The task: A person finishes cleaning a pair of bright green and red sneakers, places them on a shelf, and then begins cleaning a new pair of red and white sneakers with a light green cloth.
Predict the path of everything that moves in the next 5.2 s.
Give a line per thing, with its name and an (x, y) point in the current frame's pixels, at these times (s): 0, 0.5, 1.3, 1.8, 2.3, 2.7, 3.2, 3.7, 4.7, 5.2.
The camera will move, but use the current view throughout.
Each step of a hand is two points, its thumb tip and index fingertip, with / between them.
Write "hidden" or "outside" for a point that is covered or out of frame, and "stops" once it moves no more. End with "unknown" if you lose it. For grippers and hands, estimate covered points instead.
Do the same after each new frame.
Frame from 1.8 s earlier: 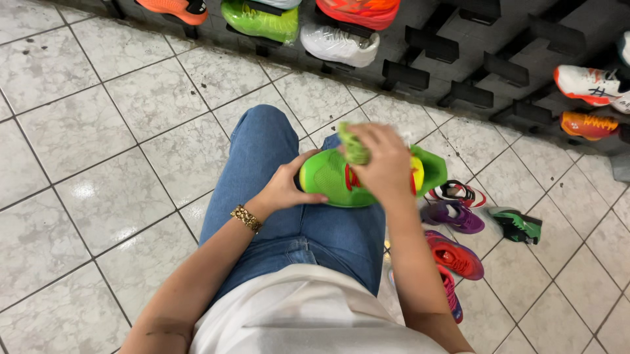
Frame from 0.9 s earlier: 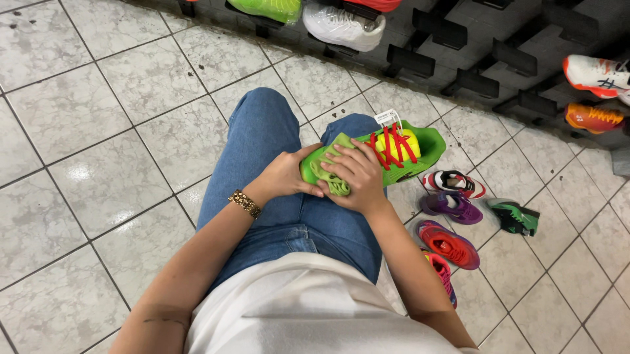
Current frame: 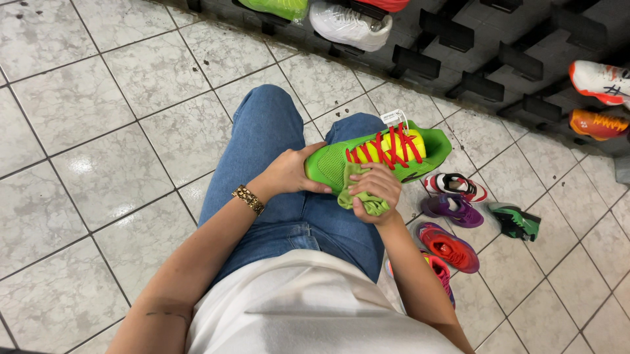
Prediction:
bright green sneaker with red laces: (379, 157) (377, 158) (377, 155) (376, 154) (374, 155) (370, 163) (371, 155) (367, 149) (394, 61) outside
light green cloth: (360, 192) (378, 198) (448, 175) (470, 173) (451, 162) (437, 144) (372, 158) (457, 147) (447, 116) outside
left hand: (333, 199)/(327, 150) (335, 197)/(329, 148) (334, 194)/(327, 149) (334, 194)/(327, 148) (318, 182)/(314, 122) (314, 177)/(333, 140) (317, 174)/(330, 141) (315, 170)/(320, 128) (346, 64)/(346, 16) outside
right hand: (352, 203)/(352, 201) (367, 210)/(365, 205) (474, 183)/(453, 183) (500, 179)/(490, 181) (479, 160)/(461, 150) (419, 140)/(428, 133) (355, 176)/(352, 149) (447, 151)/(454, 137) (440, 107)/(454, 97) outside

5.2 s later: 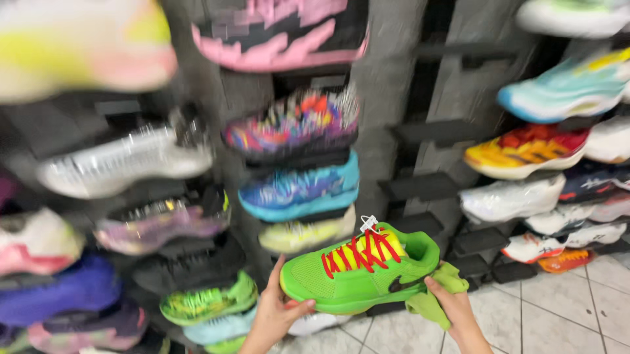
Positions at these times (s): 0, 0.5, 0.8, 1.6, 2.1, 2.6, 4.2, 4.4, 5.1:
bright green sneaker with red laces: (360, 271) (456, 99) (547, 12) (522, 21) (513, 9) (522, 1) (497, 32) (497, 32) hidden
light green cloth: (436, 297) (533, 181) (573, 105) (536, 66) (526, 53) (527, 47) hidden outside outside
left hand: (314, 306)/(282, 262) (370, 170)/(332, 124) (427, 121)/(373, 48) (411, 110)/(391, 66) (408, 85)/(385, 54) (415, 76)/(380, 50) outside outside outside
right hand: (428, 284)/(435, 266) (523, 161)/(528, 145) (535, 100)/(567, 66) (519, 69)/(524, 40) (514, 39)/(510, 31) (521, 27)/(528, 33) unknown

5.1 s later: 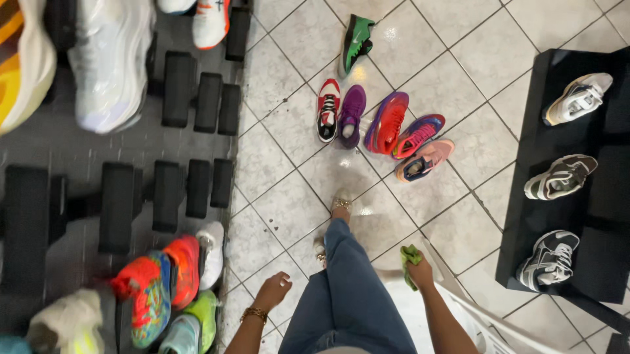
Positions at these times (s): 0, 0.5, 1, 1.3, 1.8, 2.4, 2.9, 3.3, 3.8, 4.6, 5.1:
light green cloth: (411, 264) (369, 193) (350, 169) (350, 179) (340, 174) (282, 211) (289, 259) (350, 258) (348, 313) (347, 333) outside
red and white sneaker with black swoosh: (328, 110) (328, 110) (328, 110) (327, 132) (294, 186) (292, 249) (300, 273) (333, 270) (330, 291) stops
left hand: (295, 284)/(294, 282) (311, 190)/(311, 188) (332, 157)/(328, 143) (332, 158)/(320, 147) (302, 213)/(287, 216) (262, 288)/(262, 289) outside/(275, 348) outside/(318, 343) outside/(317, 340) outside/(319, 344) outside/(319, 344)
right hand: (405, 262)/(408, 247) (362, 193)/(373, 184) (347, 170)/(358, 159) (344, 175)/(354, 171) (335, 168)/(345, 160) (281, 205)/(278, 209) (295, 256)/(289, 259) (346, 265)/(348, 250) (348, 316)/(340, 310) (357, 329)/(340, 344) outside

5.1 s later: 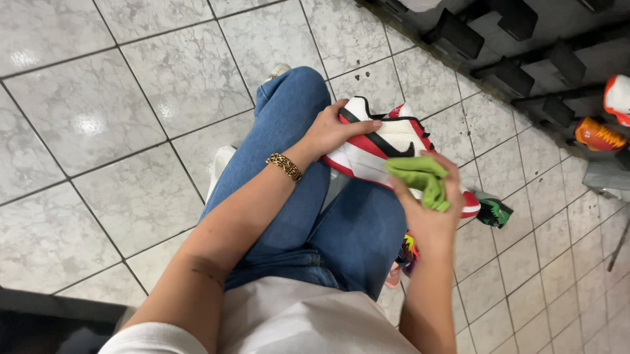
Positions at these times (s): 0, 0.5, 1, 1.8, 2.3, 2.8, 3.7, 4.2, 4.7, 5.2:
light green cloth: (420, 180) (383, 156) (398, 159) (407, 163) (378, 164) (376, 178) (465, 174) (420, 146) (472, 194) (447, 219)
red and white sneaker with black swoosh: (394, 152) (399, 155) (398, 155) (397, 154) (402, 156) (406, 151) (406, 158) (404, 164) (404, 179) (404, 178)
left hand: (387, 133)/(365, 121) (382, 124)/(362, 119) (383, 126)/(366, 122) (382, 122)/(363, 121) (381, 125)/(363, 121) (381, 115)/(358, 117) (384, 123)/(364, 113) (376, 122)/(365, 109) (373, 165)/(377, 122) (374, 161)/(377, 119)
right hand: (391, 187)/(425, 159) (385, 169)/(395, 166) (388, 170)/(405, 175) (397, 172)/(416, 182) (374, 176)/(387, 178) (376, 186)/(388, 178) (450, 186)/(462, 170) (375, 153)/(406, 125) (495, 189)/(487, 189) (504, 208)/(470, 197)

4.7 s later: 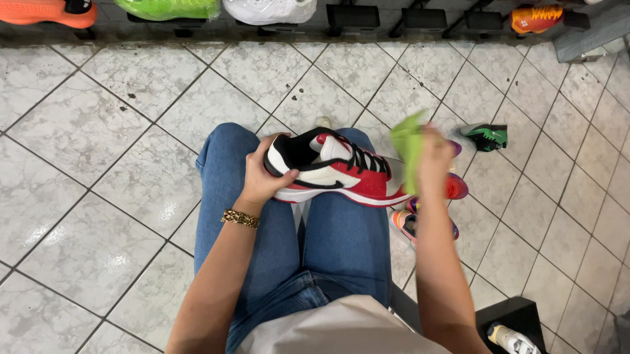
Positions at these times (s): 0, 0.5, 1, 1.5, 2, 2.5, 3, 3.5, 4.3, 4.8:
light green cloth: (408, 148) (397, 182) (412, 156) (387, 158) (413, 160) (391, 148) (354, 152) (315, 143) (443, 154) (452, 168)
red and white sneaker with black swoosh: (337, 171) (335, 170) (335, 170) (334, 168) (343, 169) (356, 167) (363, 167) (366, 165) (364, 168) (377, 167)
left hand: (303, 175)/(287, 139) (300, 172)/(284, 138) (299, 172)/(285, 137) (299, 159)/(278, 140) (291, 144)/(274, 147) (328, 207)/(300, 129) (323, 212)/(301, 142) (326, 212)/(314, 146) (329, 214)/(319, 135) (342, 213)/(333, 147)
right hand: (420, 133)/(421, 136) (433, 146)/(405, 152) (399, 177)/(413, 152) (379, 150)/(383, 146) (406, 151)/(411, 163) (377, 148)/(381, 141) (340, 164)/(340, 150) (307, 164)/(302, 151) (435, 137)/(432, 144) (459, 149)/(462, 155)

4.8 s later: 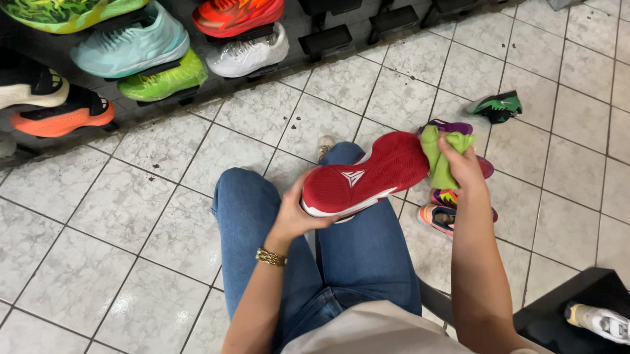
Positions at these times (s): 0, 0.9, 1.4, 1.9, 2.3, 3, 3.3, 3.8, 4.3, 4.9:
light green cloth: (443, 155) (348, 162) (357, 183) (390, 133) (399, 132) (371, 168) (316, 218) (352, 195) (366, 183) (361, 181)
red and white sneaker with black swoosh: (366, 175) (360, 181) (360, 181) (345, 176) (342, 167) (344, 171) (352, 167) (356, 174) stops
left hand: (342, 227)/(317, 169) (351, 226)/(327, 171) (346, 231)/(325, 181) (308, 214)/(335, 212) (287, 175)/(293, 176) (298, 183)/(305, 186) (303, 189)/(310, 192) (313, 194)/(316, 190) stops
right hand: (441, 136)/(452, 139) (349, 167)/(329, 157) (400, 168)/(370, 134) (397, 123)/(396, 117) (393, 130)/(389, 128) (341, 187)/(350, 165) (309, 231)/(304, 228) (346, 206)/(343, 202) (362, 197)/(355, 194) (361, 196)/(354, 191)

